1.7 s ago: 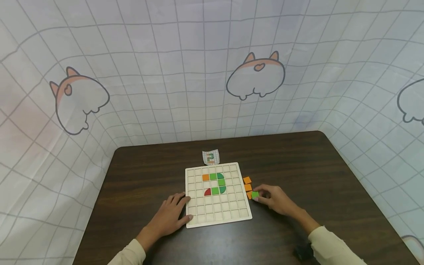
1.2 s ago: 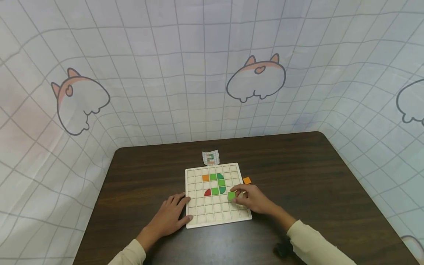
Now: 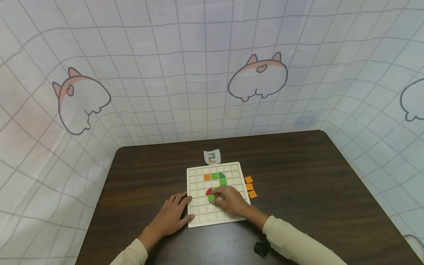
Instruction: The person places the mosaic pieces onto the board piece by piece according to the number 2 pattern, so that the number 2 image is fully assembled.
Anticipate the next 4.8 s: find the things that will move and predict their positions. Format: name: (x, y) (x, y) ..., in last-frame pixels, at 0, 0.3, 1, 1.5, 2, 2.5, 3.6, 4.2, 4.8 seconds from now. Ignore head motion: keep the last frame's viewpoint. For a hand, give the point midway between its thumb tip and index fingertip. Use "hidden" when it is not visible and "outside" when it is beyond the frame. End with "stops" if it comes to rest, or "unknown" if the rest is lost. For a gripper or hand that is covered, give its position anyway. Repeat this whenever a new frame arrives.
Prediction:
right hand: (210, 196) (209, 195) (209, 197) (209, 197) (210, 197) (226, 190) (250, 194) stops

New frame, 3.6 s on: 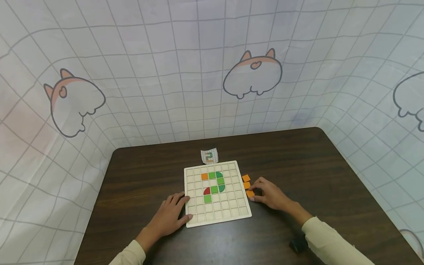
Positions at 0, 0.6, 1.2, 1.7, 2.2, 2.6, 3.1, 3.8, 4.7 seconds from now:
orange square mosaic tile: (250, 194) (251, 194) (251, 194) (252, 191) (246, 192) (234, 196) (215, 204) (210, 206) (208, 207)
right hand: (247, 192) (248, 193) (246, 192) (248, 189) (242, 191) (230, 195) (213, 204) (208, 205) (208, 204)

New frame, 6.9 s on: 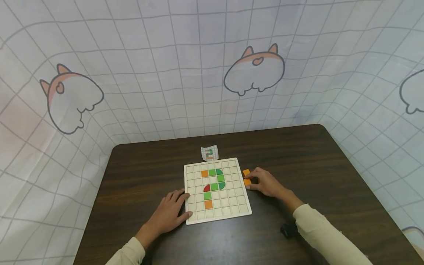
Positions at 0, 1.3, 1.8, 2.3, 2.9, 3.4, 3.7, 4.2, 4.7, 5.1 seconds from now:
orange square mosaic tile: (247, 182) (247, 183) (236, 188) (221, 200) (217, 203) stops
right hand: (243, 181) (242, 183) (232, 188) (219, 200) (214, 201) (214, 201) (214, 200) (215, 200) (215, 201) (218, 196)

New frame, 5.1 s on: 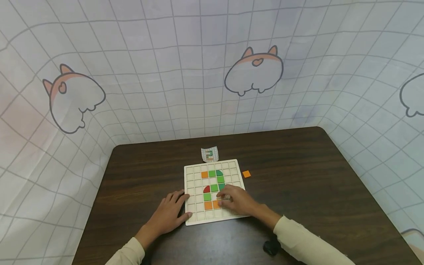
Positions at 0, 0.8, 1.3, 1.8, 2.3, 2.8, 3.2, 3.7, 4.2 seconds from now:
orange square mosaic tile: (246, 174) (246, 174) (246, 174) (246, 175) (247, 176) (246, 176) (236, 186) (226, 202) (224, 205)
right hand: (217, 197) (245, 170) (245, 172) (244, 173) (243, 174) (242, 175) (235, 185) (224, 201) (223, 203)

